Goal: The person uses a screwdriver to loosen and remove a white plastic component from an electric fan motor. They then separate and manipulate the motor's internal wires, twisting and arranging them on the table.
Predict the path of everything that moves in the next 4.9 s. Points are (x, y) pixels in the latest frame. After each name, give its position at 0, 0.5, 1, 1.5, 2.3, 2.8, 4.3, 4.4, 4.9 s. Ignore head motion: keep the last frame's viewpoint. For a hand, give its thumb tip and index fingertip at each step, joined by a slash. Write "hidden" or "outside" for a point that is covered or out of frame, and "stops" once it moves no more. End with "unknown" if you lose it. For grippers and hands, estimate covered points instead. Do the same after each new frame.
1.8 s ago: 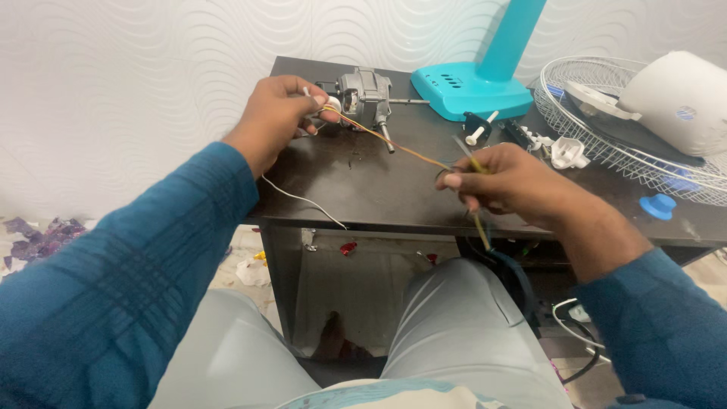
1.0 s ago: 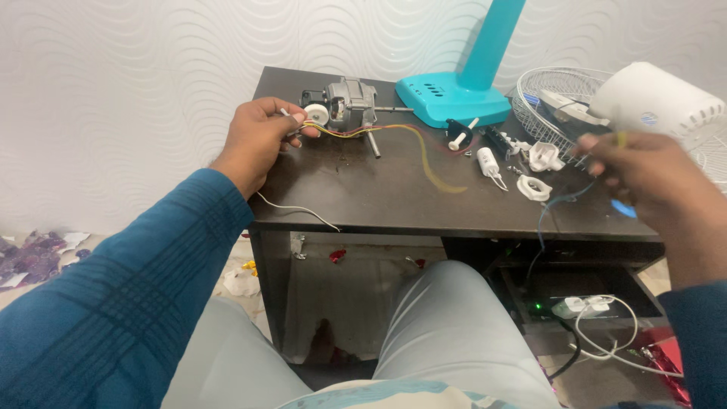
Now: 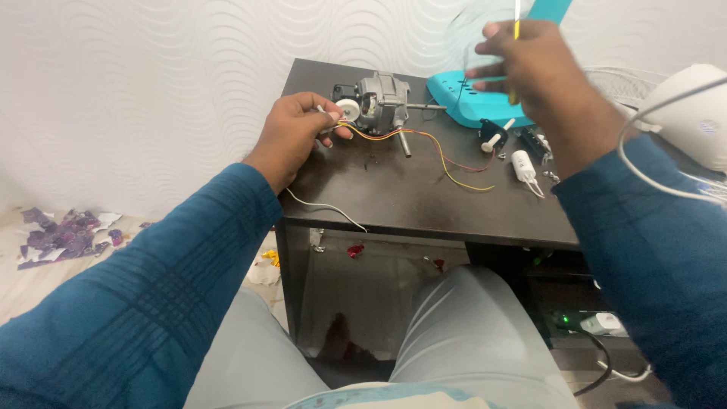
yellow-handled screwdriver: (516, 40) (384, 160) (401, 152) (436, 113) (442, 120) (443, 136) (421, 123) (422, 122) (429, 108)
bundle of colored motor wires: (386, 135) (380, 132) (373, 140) (378, 125) (386, 130) (391, 145) (364, 115) (364, 114) (370, 112)
left hand: (337, 114)/(339, 115) (337, 111)/(342, 109) (340, 117)/(345, 116) (346, 116)/(352, 109) (368, 142)/(371, 108) (370, 148)/(382, 122) (367, 129)/(363, 123) (368, 129)/(363, 122) (360, 122)/(360, 117)
right hand: (490, 29)/(487, 32) (379, 167)/(368, 151) (385, 160)/(379, 152) (403, 110)/(400, 111) (408, 115)/(403, 117) (409, 127)/(403, 130) (383, 117)/(377, 108) (384, 114)/(376, 108) (387, 102)/(388, 102)

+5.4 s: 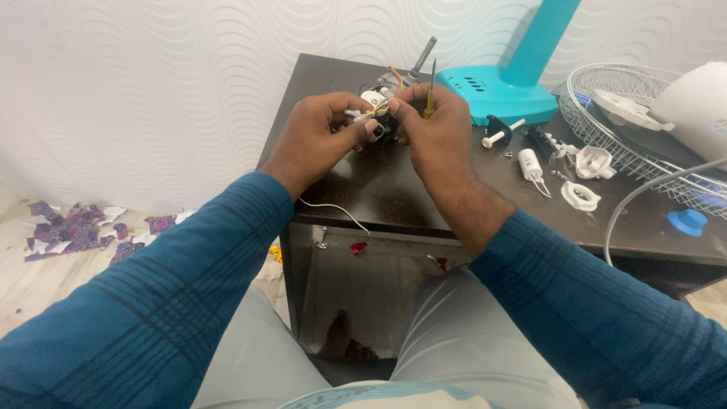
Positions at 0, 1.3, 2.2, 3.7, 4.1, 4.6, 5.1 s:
yellow-handled screwdriver: (431, 107) (433, 127) (439, 105) (434, 129) (438, 129) (434, 130) (429, 130)
left hand: (374, 125)/(374, 112) (359, 122)/(368, 107) (369, 126)/(375, 110) (369, 134)/(370, 123) (372, 135)/(373, 122) (378, 137)/(377, 125) (379, 136)/(378, 123)
right hand: (391, 100)/(395, 104) (396, 120)/(403, 132) (401, 109)/(406, 106) (399, 105)/(384, 115) (403, 112)/(406, 113) (391, 113)/(399, 119) (387, 120)/(394, 127)

